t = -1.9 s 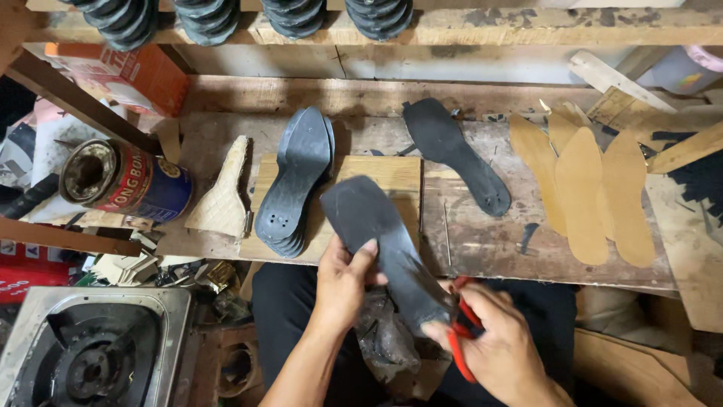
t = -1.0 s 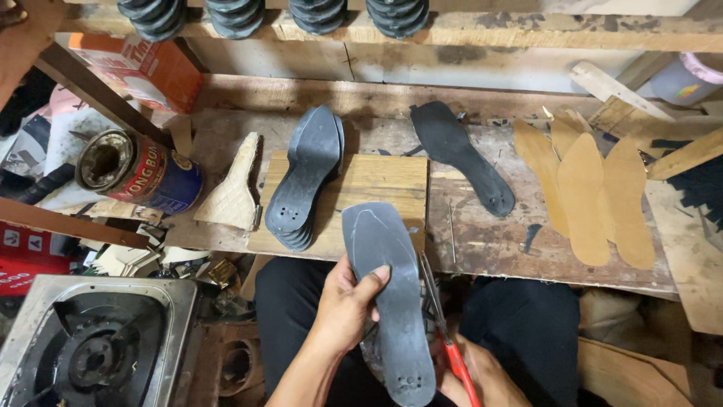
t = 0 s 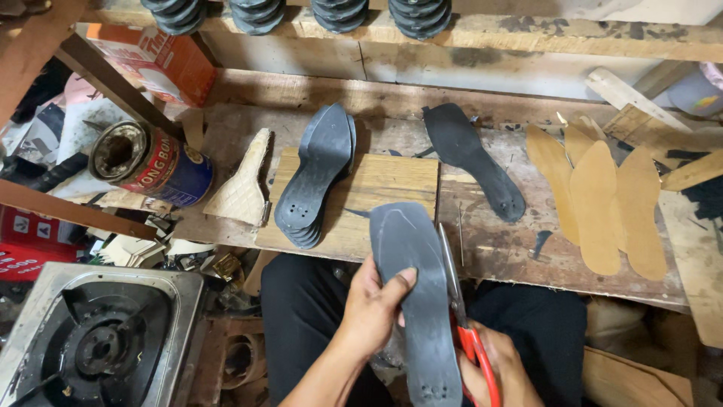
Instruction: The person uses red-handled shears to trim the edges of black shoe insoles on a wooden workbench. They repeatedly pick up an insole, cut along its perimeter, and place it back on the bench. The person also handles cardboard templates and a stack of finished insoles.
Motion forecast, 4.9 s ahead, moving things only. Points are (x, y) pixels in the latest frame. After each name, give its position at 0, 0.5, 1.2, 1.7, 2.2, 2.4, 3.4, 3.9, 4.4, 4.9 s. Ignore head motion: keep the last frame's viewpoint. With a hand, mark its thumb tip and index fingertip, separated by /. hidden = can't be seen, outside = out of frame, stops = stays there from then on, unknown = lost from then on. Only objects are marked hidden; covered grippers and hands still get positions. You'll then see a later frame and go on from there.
red-handled shears: (464, 326) (455, 334) (456, 332) (460, 337) (459, 337) (460, 340) (454, 345) (456, 351) (453, 345) (452, 340)
black insole with chalk outline: (420, 301) (412, 293) (412, 293) (412, 295) (411, 298) (411, 299) (406, 311) (402, 311) (402, 315) (401, 319)
left hand: (410, 272)/(407, 251) (403, 260)/(401, 243) (403, 261)/(401, 246) (403, 264)/(401, 246) (401, 266)/(399, 245) (403, 267)/(402, 247) (397, 262)/(396, 239) (396, 263)/(394, 240) (399, 268)/(397, 243) (400, 274)/(398, 248)
right hand: (453, 354)/(448, 332) (433, 360)/(428, 324) (433, 356)/(423, 320) (441, 357)/(433, 329) (451, 366)/(435, 334) (451, 369)/(440, 342) (456, 374)/(449, 362) (455, 367)/(448, 375) (447, 374)/(442, 360) (448, 372)/(451, 364)

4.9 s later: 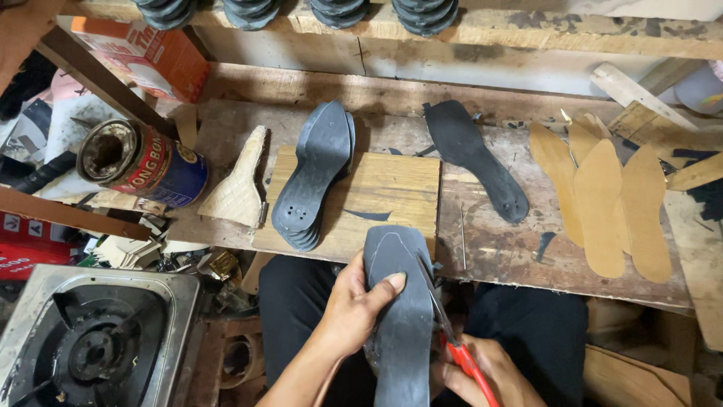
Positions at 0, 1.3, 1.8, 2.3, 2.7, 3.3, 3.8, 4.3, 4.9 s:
red-handled shears: (453, 341) (452, 310) (455, 311) (456, 310) (456, 316) (457, 329) (456, 330) (453, 321) (456, 317)
black insole with chalk outline: (402, 323) (395, 292) (401, 306) (408, 315) (409, 324) (402, 325) (401, 326) (402, 324) (400, 332)
left hand: (401, 278)/(399, 250) (396, 231)/(400, 217) (404, 238)/(407, 224) (413, 250)/(418, 232) (415, 260)/(420, 243) (409, 264)/(415, 243) (412, 273)/(419, 258) (414, 274)/(422, 256) (419, 286)/(428, 268)
right hand: (449, 374)/(452, 367) (442, 338)/(461, 344) (444, 339)/(455, 350) (447, 342)/(449, 349) (443, 345)/(436, 340) (446, 361)/(455, 361) (442, 359)/(456, 360) (439, 351)/(450, 353) (445, 350)/(446, 349)

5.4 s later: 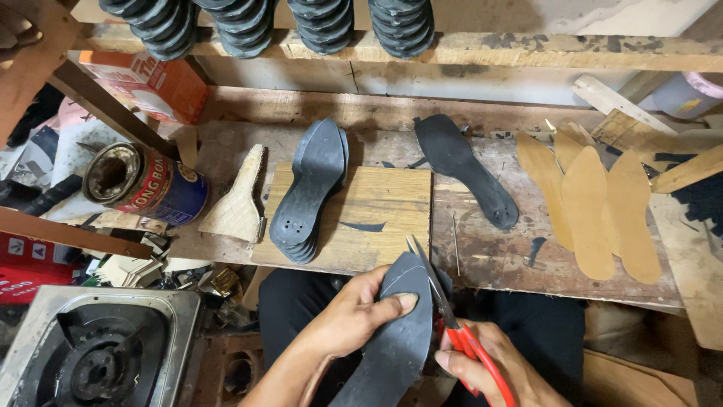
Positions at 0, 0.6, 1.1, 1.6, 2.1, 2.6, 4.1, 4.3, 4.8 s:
red-handled shears: (454, 326) (461, 330) (481, 345) (490, 351) (472, 329) (451, 326) (458, 336) (460, 340) (462, 342)
black insole with chalk outline: (393, 345) (384, 355) (368, 367) (338, 368) (333, 260) (327, 257) (336, 260) (339, 261) (343, 260)
left hand: (411, 301)/(421, 288) (410, 315)/(421, 302) (404, 335)/(416, 321) (390, 341)/(404, 329) (398, 299)/(407, 264) (392, 269)/(387, 249) (396, 285)/(396, 272) (396, 288)/(397, 274) (400, 293)/(401, 279)
right hand: (442, 357)/(452, 361) (457, 369)/(471, 364) (484, 384)/(502, 373) (502, 391)/(522, 378) (462, 366)/(481, 370) (440, 354)/(449, 359) (451, 371)/(463, 366) (454, 374)/(470, 371) (454, 377)/(471, 373)

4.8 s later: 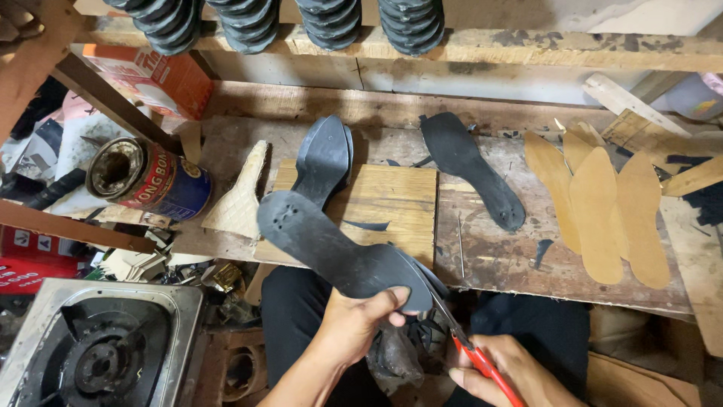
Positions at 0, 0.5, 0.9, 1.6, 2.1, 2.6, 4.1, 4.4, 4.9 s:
red-handled shears: (465, 344) (466, 346) (461, 332) (460, 275) (461, 282) (462, 276) (470, 239) (482, 209) (488, 215)
black insole with chalk outline: (347, 259) (352, 262) (358, 260) (374, 209) (375, 212) (378, 214) (391, 254) (317, 186) (313, 180)
left hand: (404, 294)/(405, 279) (405, 302)/(410, 289) (413, 302)/(417, 287) (408, 234)/(409, 222) (406, 237)/(406, 224) (404, 241)/(406, 231) (333, 204)/(326, 174) (237, 182)/(227, 174) (300, 209)/(282, 191)
right hand: (457, 379)/(473, 375) (459, 380)/(478, 378) (455, 366)/(470, 362) (450, 302)/(458, 304) (456, 311)/(476, 316) (464, 306)/(473, 315) (462, 273)/(478, 278) (462, 227)/(467, 241) (466, 236)/(467, 238)

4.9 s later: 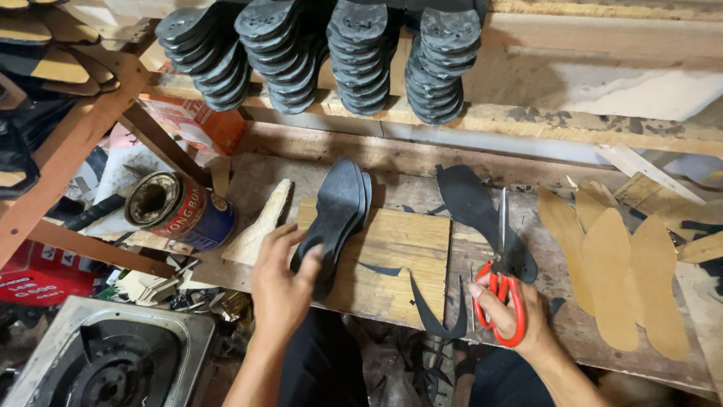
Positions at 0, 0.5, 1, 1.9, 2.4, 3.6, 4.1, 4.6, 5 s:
red-handled shears: (500, 269) (499, 273) (500, 273) (497, 274) (505, 260) (524, 296) (485, 397) outside outside
black insole with chalk outline: (332, 224) (339, 208) (330, 220) stops
black insole: (485, 219) (485, 219) (485, 219) (485, 219) (485, 219) (474, 243) (395, 377) (409, 390) (414, 394)
left hand: (318, 251)/(303, 232) (351, 254)/(338, 220) (451, 340)/(444, 299) (430, 285)/(426, 279) (431, 284)/(428, 280) (431, 286)/(409, 249) (382, 342)/(385, 330) (396, 354)/(400, 334) (402, 357)/(406, 336)
right hand: (477, 289)/(479, 290) (477, 293)/(478, 294) (475, 293)/(478, 291) (473, 292)/(476, 295) (481, 282)/(484, 284) (492, 306)/(526, 286) outside outside outside

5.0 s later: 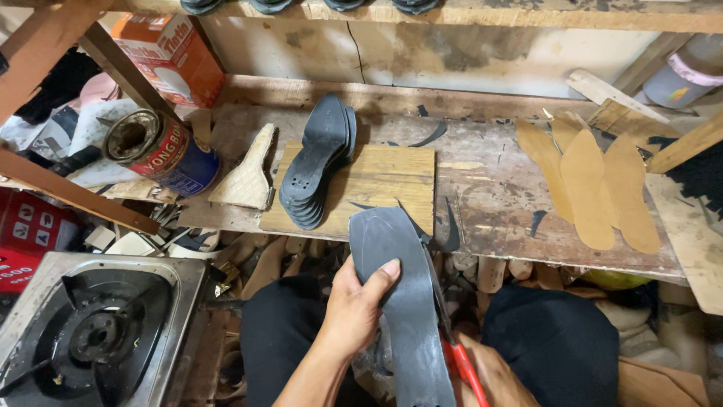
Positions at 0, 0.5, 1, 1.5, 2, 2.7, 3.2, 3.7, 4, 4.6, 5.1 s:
red-handled shears: (454, 344) (452, 346) (458, 361) (459, 359) (453, 362) (453, 361) (457, 370) (451, 363) (452, 367) stops
black insole: (407, 305) (403, 308) (401, 317) (402, 312) (407, 327) (406, 330) (403, 334) (409, 341) (406, 341) (407, 347) (407, 350)
left hand: (393, 266)/(396, 251) (391, 268)/(392, 254) (391, 278)/(394, 262) (395, 271)/(397, 256) (401, 283)/(400, 260) (402, 289)/(401, 266) (403, 294)/(402, 270) (406, 294)/(408, 278) (403, 292)/(405, 271) (408, 302)/(411, 281) (411, 309)/(416, 288)
right hand: (447, 371)/(433, 344) (454, 363)/(438, 343) (454, 375)/(446, 379) (466, 372)/(454, 383) (452, 351)/(440, 372) (452, 356)/(444, 378) (446, 368)/(443, 384) (443, 367)/(438, 378) (449, 360)/(443, 381) (446, 369)/(449, 385) (442, 370)/(444, 382)

